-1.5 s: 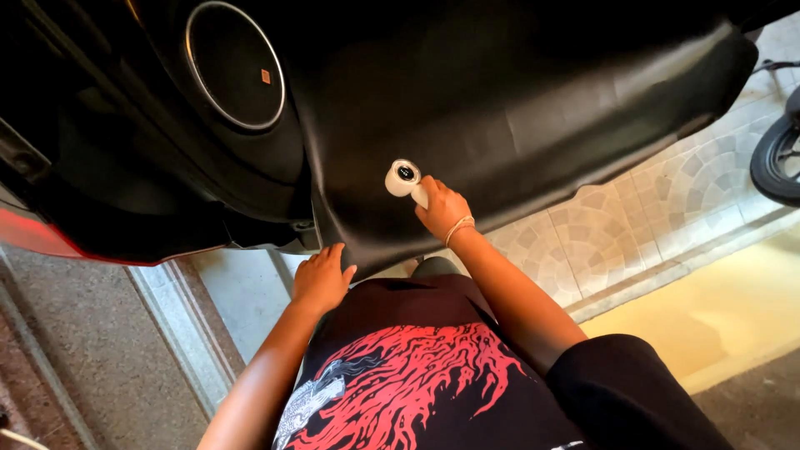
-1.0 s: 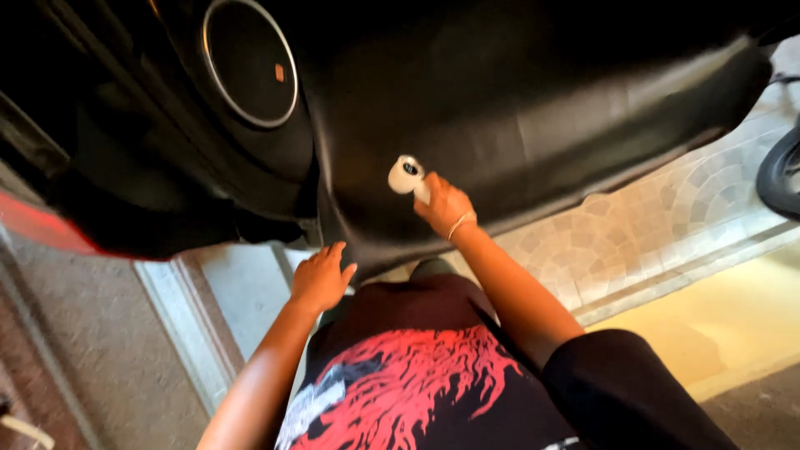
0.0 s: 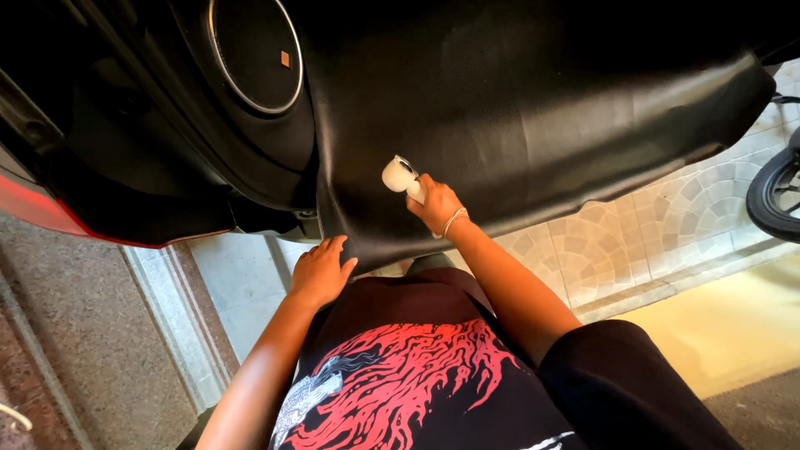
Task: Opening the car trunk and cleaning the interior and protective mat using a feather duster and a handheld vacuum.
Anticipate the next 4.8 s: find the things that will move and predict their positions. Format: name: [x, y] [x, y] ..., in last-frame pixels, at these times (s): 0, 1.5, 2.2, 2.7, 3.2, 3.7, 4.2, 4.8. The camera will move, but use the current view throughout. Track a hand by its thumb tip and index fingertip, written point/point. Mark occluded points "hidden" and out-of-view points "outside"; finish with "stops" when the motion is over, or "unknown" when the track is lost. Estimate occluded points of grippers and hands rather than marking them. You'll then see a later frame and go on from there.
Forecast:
small white handheld vacuum: [404, 179] [348, 189] [363, 184] [341, 195] [319, 191] [323, 188] [311, 194] [310, 189]
left hand: [353, 262]/[342, 237] [298, 248]/[281, 230] [299, 248]/[283, 225] [289, 243]/[281, 231] [276, 239]/[270, 238] stops
right hand: [408, 199]/[421, 186] [349, 209]/[362, 198] [360, 202]/[376, 199] [338, 212]/[351, 209] [309, 203]/[315, 212] [312, 200]/[318, 211] [299, 206]/[308, 220] [299, 200]/[308, 214]

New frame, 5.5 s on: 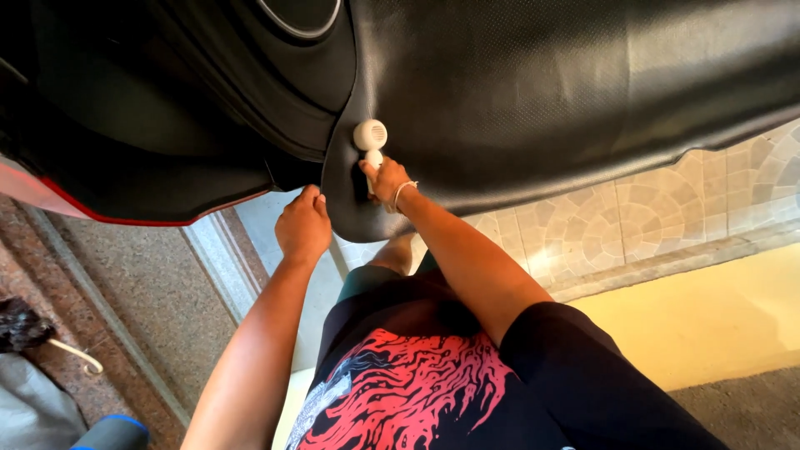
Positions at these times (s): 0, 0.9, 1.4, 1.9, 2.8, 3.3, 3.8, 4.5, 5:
small white handheld vacuum: [371, 146] [354, 160] [354, 171] [368, 144] [365, 172] [365, 202] [362, 216] [403, 221] [402, 217]
left hand: [322, 196]/[319, 197] [322, 195]/[319, 199] [323, 194]/[319, 198] [324, 194]/[320, 200] [321, 196]/[317, 201] [322, 197]/[319, 200] [329, 214]/[323, 216] [350, 238]/[356, 240] [350, 237]/[356, 247]
right hand: [359, 161]/[370, 174] [342, 177]/[351, 184] [344, 189]/[352, 193] [356, 162]/[372, 173] [355, 192]/[371, 190] [360, 224]/[379, 217] [358, 239]/[377, 225] [406, 242]/[421, 230] [407, 237]/[423, 224]

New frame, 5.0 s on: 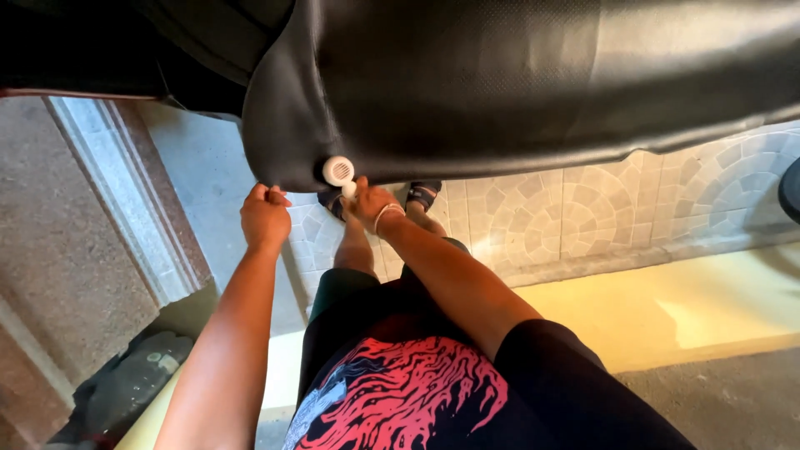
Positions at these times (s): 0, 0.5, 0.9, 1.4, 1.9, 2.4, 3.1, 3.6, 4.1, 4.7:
small white handheld vacuum: [341, 176] [375, 170] [359, 170] [379, 172] [394, 170] [408, 171] [447, 172] [478, 166] [498, 163] [491, 164]
left hand: [276, 188]/[282, 200] [278, 186]/[285, 195] [279, 187]/[287, 190] [281, 188]/[288, 192] [280, 189]/[288, 189] [285, 187]/[291, 191] [288, 191]/[289, 190] [361, 208]/[354, 208] [378, 198]/[372, 199] [383, 188]/[377, 188]
right hand: [343, 199]/[364, 188] [375, 190]/[396, 179] [363, 191]/[381, 181] [382, 191]/[401, 182] [394, 190]/[413, 183] [408, 192]/[424, 183] [446, 188]/[464, 182] [471, 185]/[489, 181] [490, 182]/[508, 182] [483, 182]/[498, 180]

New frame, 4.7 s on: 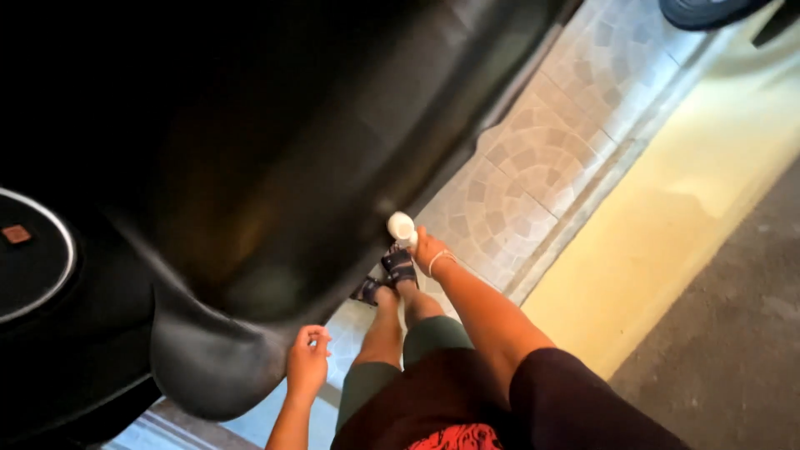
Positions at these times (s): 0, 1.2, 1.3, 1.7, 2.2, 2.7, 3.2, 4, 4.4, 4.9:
small white handheld vacuum: [402, 229] [430, 201] [434, 197] [449, 178] [465, 155] [465, 147] [476, 129] [474, 130] [493, 108] [487, 115]
left hand: [325, 331]/[324, 332] [377, 237]/[368, 235] [383, 230]/[375, 226] [393, 206]/[384, 200] [408, 186]/[398, 178] [415, 174]/[406, 159] [422, 167]/[411, 149] [431, 143]/[419, 123] [431, 136]/[415, 109] [429, 139]/[416, 111]
right hand: [409, 247]/[419, 234] [435, 220]/[445, 205] [437, 216]/[448, 201] [450, 197]/[462, 187] [459, 173]/[474, 166] [458, 166]/[474, 160] [466, 144]/[482, 144] [461, 140]/[474, 147] [480, 114]/[488, 126] [476, 117]/[482, 128]

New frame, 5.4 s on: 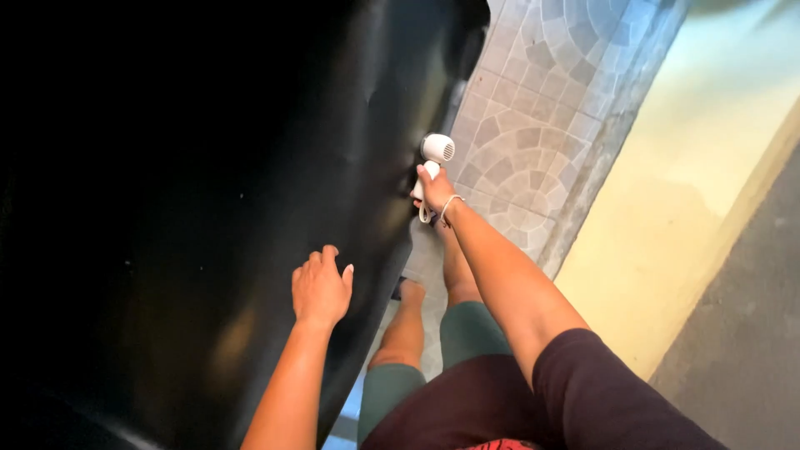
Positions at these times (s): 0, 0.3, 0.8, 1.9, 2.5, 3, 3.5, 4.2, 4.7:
small white handheld vacuum: [434, 159] [444, 130] [446, 116] [466, 24] outside outside [418, 85] [420, 74] [418, 78]
left hand: [350, 265]/[332, 247] [361, 216]/[345, 204] [363, 181]/[342, 158] [360, 174]/[339, 148] [359, 174]/[338, 146] stops
right hand: [419, 163]/[427, 168] [430, 135]/[435, 142] [434, 119]/[439, 129] [448, 35]/[463, 41] [433, 8]/[453, 3] [425, 18]/[447, 7] [418, 108]/[433, 89] [419, 99]/[434, 83] [417, 101]/[433, 84]

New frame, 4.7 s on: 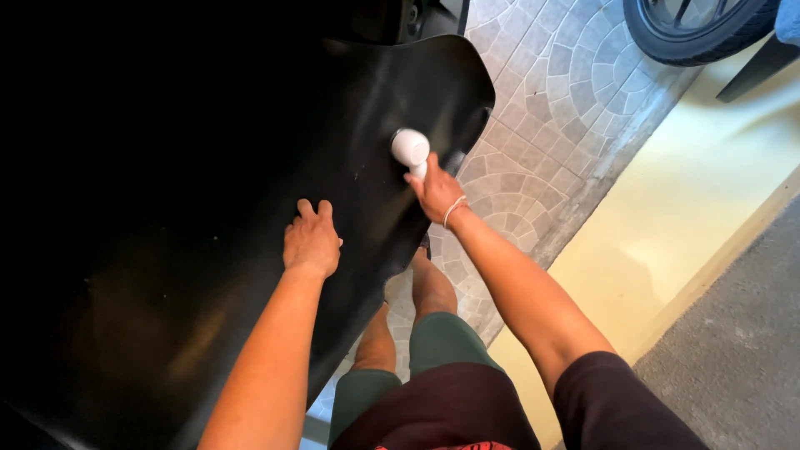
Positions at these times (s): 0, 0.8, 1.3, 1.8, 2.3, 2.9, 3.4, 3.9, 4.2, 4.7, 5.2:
small white handheld vacuum: [412, 154] [467, 108] [450, 76] [440, 101] [451, 80] [443, 112] [436, 82] [422, 128] [442, 140] [415, 119] [412, 164]
right hand: [408, 176]/[426, 161] [451, 123]/[471, 109] [434, 95]/[455, 92] [426, 119]/[447, 116] [434, 97]/[454, 100] [427, 129]/[446, 126] [421, 101]/[439, 104] [408, 146]/[428, 143] [427, 153]/[443, 150] [401, 138]/[421, 139] [399, 179]/[419, 176]

